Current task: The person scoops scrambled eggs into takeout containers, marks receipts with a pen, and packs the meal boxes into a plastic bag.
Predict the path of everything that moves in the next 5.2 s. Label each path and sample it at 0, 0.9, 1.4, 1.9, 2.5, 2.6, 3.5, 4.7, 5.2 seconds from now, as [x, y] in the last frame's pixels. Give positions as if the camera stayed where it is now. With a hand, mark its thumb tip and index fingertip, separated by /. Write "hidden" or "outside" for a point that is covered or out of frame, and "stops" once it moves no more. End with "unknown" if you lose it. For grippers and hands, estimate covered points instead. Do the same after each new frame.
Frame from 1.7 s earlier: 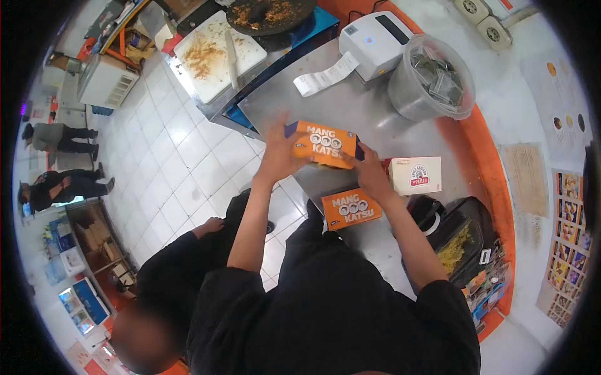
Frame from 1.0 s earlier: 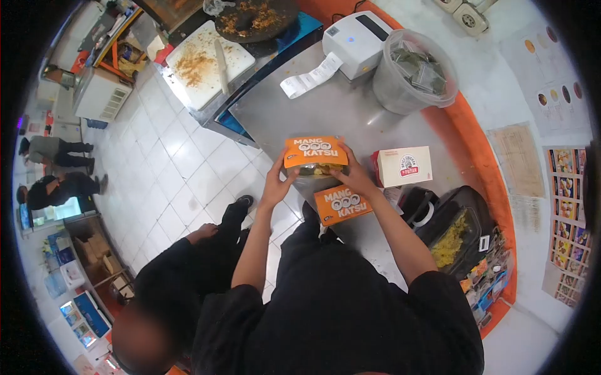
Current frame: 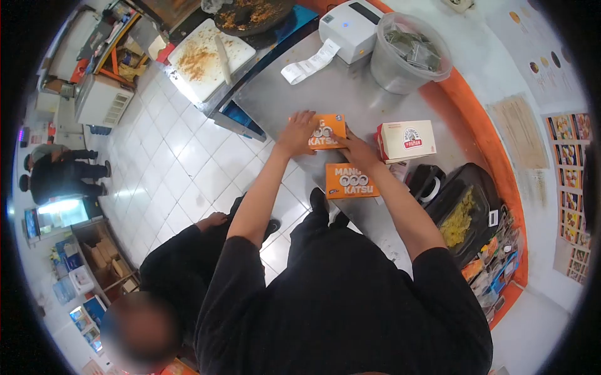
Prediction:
orange Mang Katsu meal box: [321, 131] [345, 221] [360, 228] [363, 235] [330, 233] [329, 233] [365, 184] [379, 224] [361, 246]
orange Mang Katsu meal box: [353, 180] [353, 180] [353, 180] [353, 180] [353, 180] [353, 180] [353, 180] hidden [346, 260]
white paper receipt: hidden [383, 194] [383, 194] [380, 195] [376, 197] [383, 198] [360, 196] [375, 247] [377, 245]
left hand: [311, 150]/[317, 125] [344, 239]/[331, 218] [357, 245]/[345, 227] [361, 255]/[348, 229] [333, 254]/[311, 233] [334, 255]/[311, 232] [358, 199]/[363, 172] [355, 242]/[338, 221] [334, 307]/[322, 294]
right hand: [340, 149]/[331, 133] [412, 220]/[406, 221] [394, 231]/[391, 231] [366, 252]/[378, 250] [379, 197]/[384, 187] [386, 201]/[389, 191] [363, 205]/[362, 206] [400, 236]/[386, 222] [387, 242]/[362, 238]

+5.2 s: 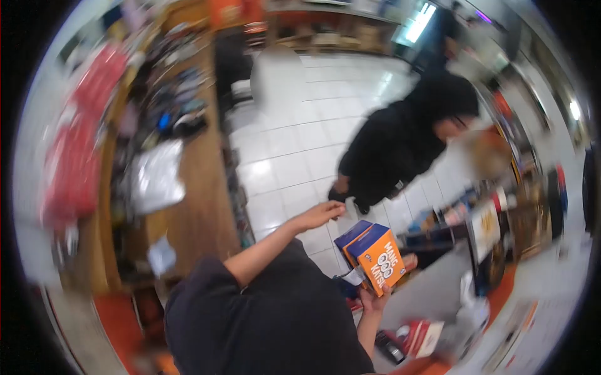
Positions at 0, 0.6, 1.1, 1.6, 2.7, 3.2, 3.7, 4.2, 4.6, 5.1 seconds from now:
orange Mang Katsu meal box: [381, 262] [312, 232] [234, 224] [227, 214] stops
orange Mang Katsu meal box: [354, 245] [281, 251] hidden hidden hidden [233, 230] stops
white paper receipt: [353, 277] [328, 254] [285, 233] [251, 214] stops
clear plastic carrier bag: [156, 176] [156, 176] [167, 210] [164, 205] [257, 290] [376, 272] [361, 303] [296, 333] [301, 348] [301, 370]
left hand: [344, 210]/[344, 206] [201, 224]/[198, 217] [174, 210]/[169, 208] [161, 208]/[161, 208] [202, 300]/[188, 307] [350, 268]/[334, 260] [311, 310]/[303, 306] [253, 366]/[230, 364] [257, 344]/[233, 338] [261, 365]/[253, 371]
right hand: [386, 285]/[382, 266] [342, 229]/[325, 223] [245, 210]/[236, 195] [272, 187]/[271, 185] [278, 235]/[253, 236] [331, 267]/[321, 260] [313, 300]/[312, 297] [306, 284]/[307, 280] [264, 270]/[228, 236] [235, 212]/[216, 174]

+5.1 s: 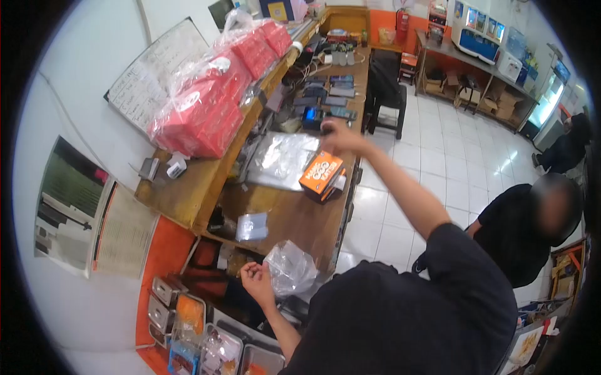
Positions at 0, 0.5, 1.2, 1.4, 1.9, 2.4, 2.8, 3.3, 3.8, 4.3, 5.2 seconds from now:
clear plastic carrier bag: [289, 268] [349, 256] [346, 254] [342, 250] [353, 247] [347, 244] [356, 235] [322, 260] [314, 243] [308, 259] [311, 228]
left hand: [266, 264]/[256, 265] [335, 253]/[332, 231] [318, 258]/[317, 249] [308, 255]/[306, 250] [344, 250]/[335, 244] [316, 247]/[305, 223] [337, 240]/[330, 209] [289, 271]/[291, 254] [280, 265]/[274, 243] [287, 283]/[281, 272] [287, 249]/[279, 233]
right hand: [323, 144]/[323, 123] [346, 242]/[347, 240] [371, 252]/[374, 243] [371, 247]/[380, 239] [361, 242]/[371, 238] [367, 227]/[375, 225] [349, 241]/[347, 230] [346, 263]/[344, 250] [335, 257]/[329, 237] [345, 184]/[346, 182] [349, 181]/[347, 179]

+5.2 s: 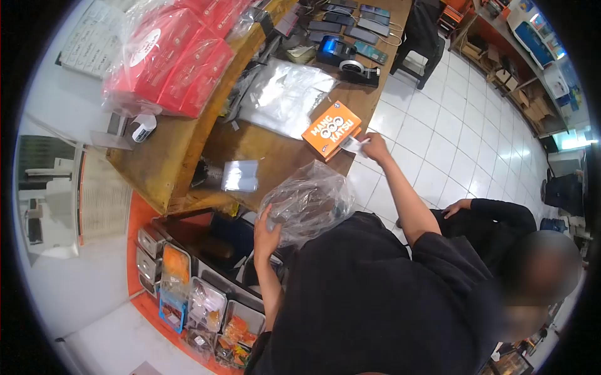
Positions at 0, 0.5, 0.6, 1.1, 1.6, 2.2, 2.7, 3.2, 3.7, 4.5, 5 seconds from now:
orange Mang Katsu meal box: [332, 128] [332, 128] [332, 128] [325, 131] [276, 198] [294, 201] [263, 212] [263, 212] hidden hidden hidden
orange Mang Katsu meal box: [321, 155] [321, 155] [321, 155] [321, 155] [321, 155] [321, 155] [331, 135] [267, 185] [298, 199] [307, 182] [307, 182]
white paper receipt: [351, 144] [323, 124] [325, 126] [323, 134] [294, 195] [289, 203] [277, 200] hidden hidden hidden hidden
clear plastic carrier bag: [308, 203] [300, 206] [299, 207] [302, 202] [336, 173] [297, 203] [299, 203] [300, 214] [298, 201] [302, 192] [302, 192]
left hand: [278, 226]/[270, 205] [270, 234]/[260, 213] [269, 235]/[258, 214] [272, 222]/[259, 199] [281, 219]/[270, 185] [259, 232]/[250, 206] [270, 234]/[250, 212] [273, 232]/[248, 205] [267, 241]/[252, 219] [248, 134]/[249, 127] [272, 85]/[269, 82]
right hand: [363, 147]/[362, 143] [331, 125]/[324, 121] [338, 125]/[329, 120] [337, 144]/[322, 124] [307, 216]/[294, 184] [305, 209]/[289, 196] [334, 146]/[311, 130] [282, 211]/[256, 157] [296, 210]/[274, 198] [359, 178]/[355, 168] [388, 175]/[388, 173]

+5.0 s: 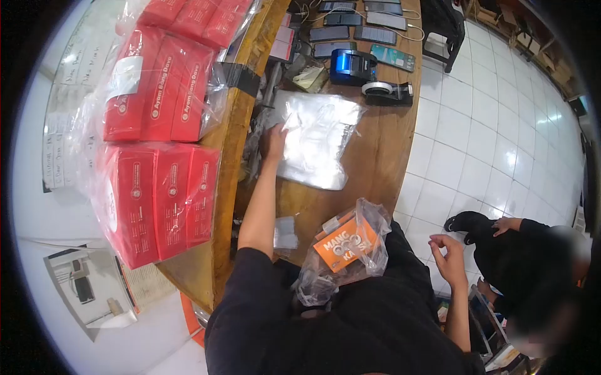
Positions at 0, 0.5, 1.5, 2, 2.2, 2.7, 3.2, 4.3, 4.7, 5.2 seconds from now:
thin clear plastic glove: hidden [281, 149] [424, 233] [396, 242] [356, 277] [310, 262] [303, 267] [285, 229] [275, 258] [355, 246]
thin clear plastic glove: hidden hidden hidden [322, 212] [340, 250] [311, 258] [303, 261] [308, 194] [317, 112] hidden
left hand: [287, 131]/[283, 127] [278, 140]/[279, 137] [278, 122]/[274, 118] [304, 223]/[303, 209] [331, 278]/[328, 264] [284, 269]/[285, 269] [278, 275]/[267, 278] [283, 242]/[279, 238] [268, 274]/[259, 267] [315, 290]/[283, 276]
right hand: [433, 244]/[434, 239] [375, 202]/[371, 182] [442, 227]/[442, 222] [425, 233]/[418, 225] [357, 259]/[360, 249] [327, 251]/[325, 245] [295, 253]/[285, 244] [289, 188]/[287, 192] [283, 102]/[294, 82] [369, 247]/[363, 236]

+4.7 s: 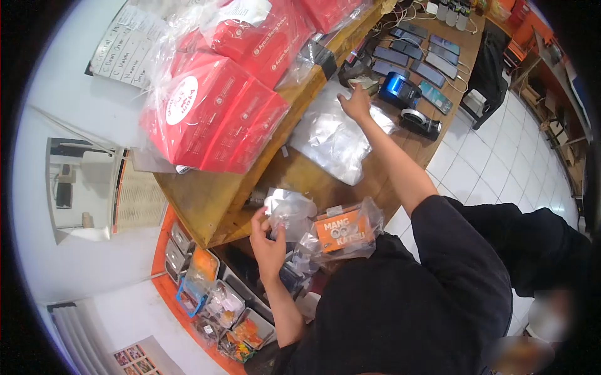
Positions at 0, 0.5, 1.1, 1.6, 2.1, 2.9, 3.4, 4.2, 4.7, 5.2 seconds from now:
clear plastic carrier bag: [338, 234] [338, 234] [342, 235] [340, 233] [338, 236] [325, 258] [321, 254] [321, 244] [316, 260] [321, 247]
thin clear plastic glove: [292, 212] [370, 216] [346, 205] hidden hidden hidden hidden hidden hidden hidden
left hand: [281, 224]/[275, 215] [316, 251]/[297, 227] [302, 255]/[298, 242] [304, 262]/[301, 247] [307, 268]/[306, 251] [286, 259]/[282, 249] [302, 277]/[282, 241] [336, 259]/[331, 241] [328, 262]/[322, 242] [335, 251]/[335, 242]
right hand: [338, 95]/[353, 83] [381, 219]/[380, 210] [331, 215]/[333, 208] [325, 222]/[319, 208] [328, 226]/[327, 222] [353, 266]/[359, 265] [367, 268]/[366, 236] [326, 252]/[324, 239] [320, 272]/[318, 263] [360, 208]/[350, 191]

